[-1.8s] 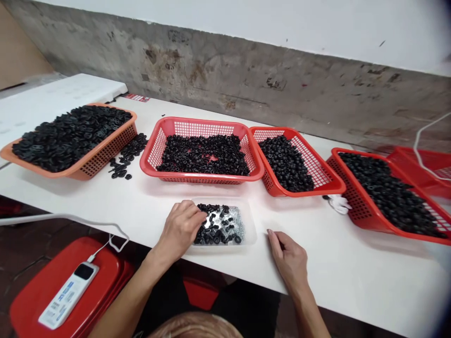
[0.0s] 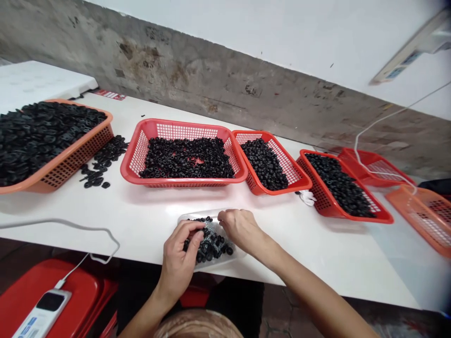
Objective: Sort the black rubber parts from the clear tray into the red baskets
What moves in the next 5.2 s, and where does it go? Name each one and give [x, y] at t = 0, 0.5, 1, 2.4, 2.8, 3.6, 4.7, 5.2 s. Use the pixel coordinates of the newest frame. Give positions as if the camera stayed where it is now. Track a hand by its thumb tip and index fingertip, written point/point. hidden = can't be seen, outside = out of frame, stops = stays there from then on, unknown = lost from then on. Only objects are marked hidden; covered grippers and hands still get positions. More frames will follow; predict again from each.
small round black rubber part: hidden hidden hidden [219, 170] [219, 174] [211, 170] [215, 177] [216, 183]
small round black rubber part: hidden hidden hidden hidden hidden hidden [222, 194] [220, 178]
left hand: [199, 232]/[206, 226] [199, 232]/[206, 228] [201, 234]/[209, 230] [218, 171]/[221, 170] [220, 176]/[215, 159] [211, 169]/[209, 167] [215, 176]/[217, 174] [221, 177]/[222, 183]
right hand: [224, 220]/[223, 223] [221, 223]/[216, 225] [220, 231]/[215, 232] [233, 164]/[228, 170] [228, 172]/[223, 174] [231, 175]/[222, 170] [221, 197]/[217, 197] [223, 176]/[215, 174]

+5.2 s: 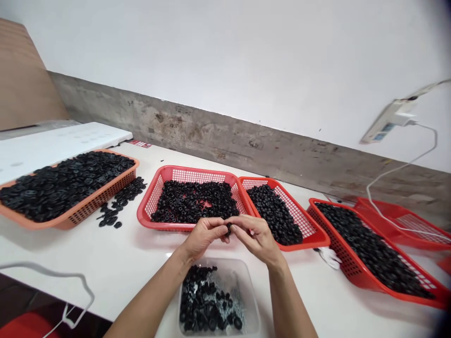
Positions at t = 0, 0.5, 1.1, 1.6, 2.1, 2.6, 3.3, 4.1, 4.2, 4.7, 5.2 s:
small round black rubber part: [225, 233] [229, 230] [229, 227] stops
left hand: [231, 228]/[231, 233] [232, 229]/[233, 230] [230, 228]/[230, 213] [228, 226]/[226, 212] [230, 223]/[234, 226] [228, 229]/[231, 230] [228, 224]/[234, 221] [227, 225]/[232, 225] stops
right hand: [232, 226]/[224, 224] [235, 225]/[228, 222] [233, 229]/[224, 221] [229, 227]/[223, 217] [229, 227]/[224, 218] [236, 227]/[224, 221] [226, 229]/[220, 214] [236, 223]/[225, 219] stops

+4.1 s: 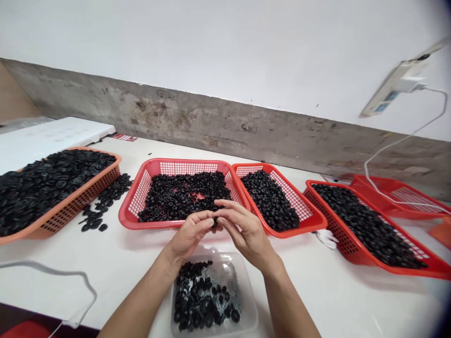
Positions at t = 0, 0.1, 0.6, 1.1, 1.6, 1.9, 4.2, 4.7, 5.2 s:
left hand: [215, 221]/[221, 220] [215, 220]/[221, 222] [216, 219]/[222, 217] [218, 220]/[222, 221] [220, 223]/[226, 225] [220, 223]/[226, 226] [219, 218]/[227, 225] [220, 230]/[223, 228] [171, 287]/[169, 266]
right hand: [224, 219]/[212, 215] [223, 216]/[212, 215] [217, 226]/[211, 213] stops

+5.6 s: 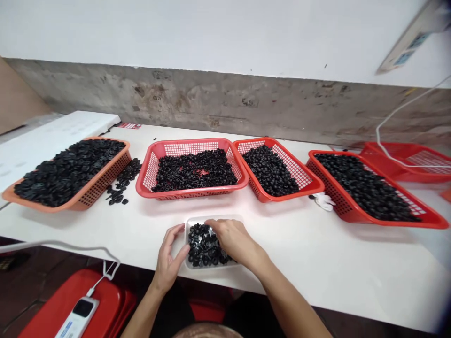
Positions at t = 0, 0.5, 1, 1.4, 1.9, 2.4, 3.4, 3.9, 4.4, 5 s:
small round black rubber part: hidden hidden hidden [214, 252] [204, 264] [207, 270] [215, 249] [215, 253] [220, 277] [222, 295]
left hand: [186, 244]/[184, 226] [186, 244]/[185, 226] [186, 245]/[185, 226] [197, 261]/[200, 241] [209, 266]/[209, 261] [216, 273]/[208, 270] [217, 247]/[219, 249] [223, 258]/[220, 233] [228, 292]/[226, 256] [229, 299]/[233, 285]
right hand: [221, 229]/[207, 227] [217, 228]/[205, 230] [205, 235]/[203, 236] [217, 250]/[215, 255] [220, 245]/[219, 258] unknown

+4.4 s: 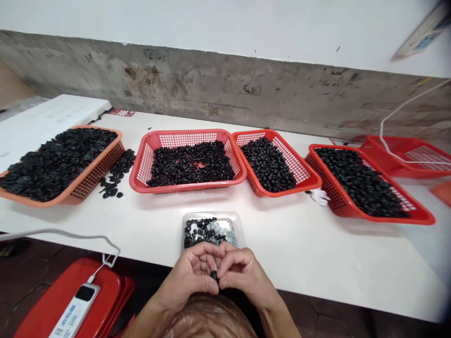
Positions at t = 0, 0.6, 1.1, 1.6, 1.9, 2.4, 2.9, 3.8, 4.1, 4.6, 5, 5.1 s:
small round black rubber part: [214, 275] [216, 291] [209, 275] [206, 263] [208, 266] [208, 268] [208, 270] [210, 262] [209, 263] hidden hidden hidden
small round black rubber part: hidden hidden hidden hidden hidden hidden [216, 240] [255, 234] [254, 232] stops
left hand: [222, 290]/[221, 254] [223, 294]/[227, 281] [212, 279]/[215, 273] [205, 260]/[209, 265] [208, 262]/[213, 268] [208, 264]/[214, 267] [208, 264]/[210, 269] [210, 262]/[212, 261] [211, 264]/[212, 261] [213, 268]/[210, 267] [221, 279]/[219, 276] [223, 280]/[220, 278]
right hand: [216, 282]/[219, 276] [220, 298]/[220, 279] [223, 254]/[225, 258] [222, 224]/[217, 225] [230, 223]/[223, 224] unknown

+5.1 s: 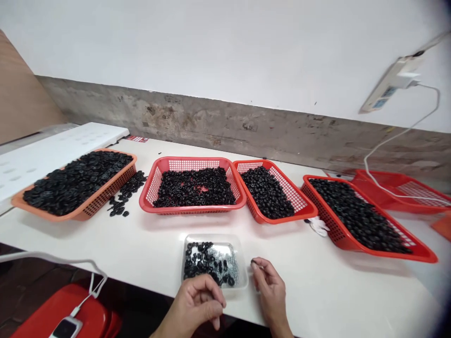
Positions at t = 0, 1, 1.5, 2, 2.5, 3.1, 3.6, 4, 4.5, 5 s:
small round black rubber part: hidden [223, 302] [219, 292] [213, 283] [215, 282] [221, 288] [223, 287] [220, 285] stops
small round black rubber part: [253, 261] [225, 303] [224, 288] [216, 283] [218, 282] [223, 289] [226, 287] [222, 285] stops
left hand: [225, 305]/[221, 305] [223, 299]/[229, 318] [220, 293]/[226, 295] [214, 286]/[212, 256] [215, 280]/[215, 260] [221, 288]/[228, 290] [225, 287]/[230, 288] [221, 284]/[223, 294] [216, 282]/[218, 292] [218, 280]/[224, 283]
right hand: [255, 265]/[254, 262] [231, 306]/[220, 288] [234, 291]/[223, 284] [224, 282]/[212, 278] [219, 287]/[212, 269] [225, 284]/[216, 285] [227, 281]/[218, 286] [226, 287]/[216, 277] [217, 292]/[210, 269] [227, 287]/[214, 272]

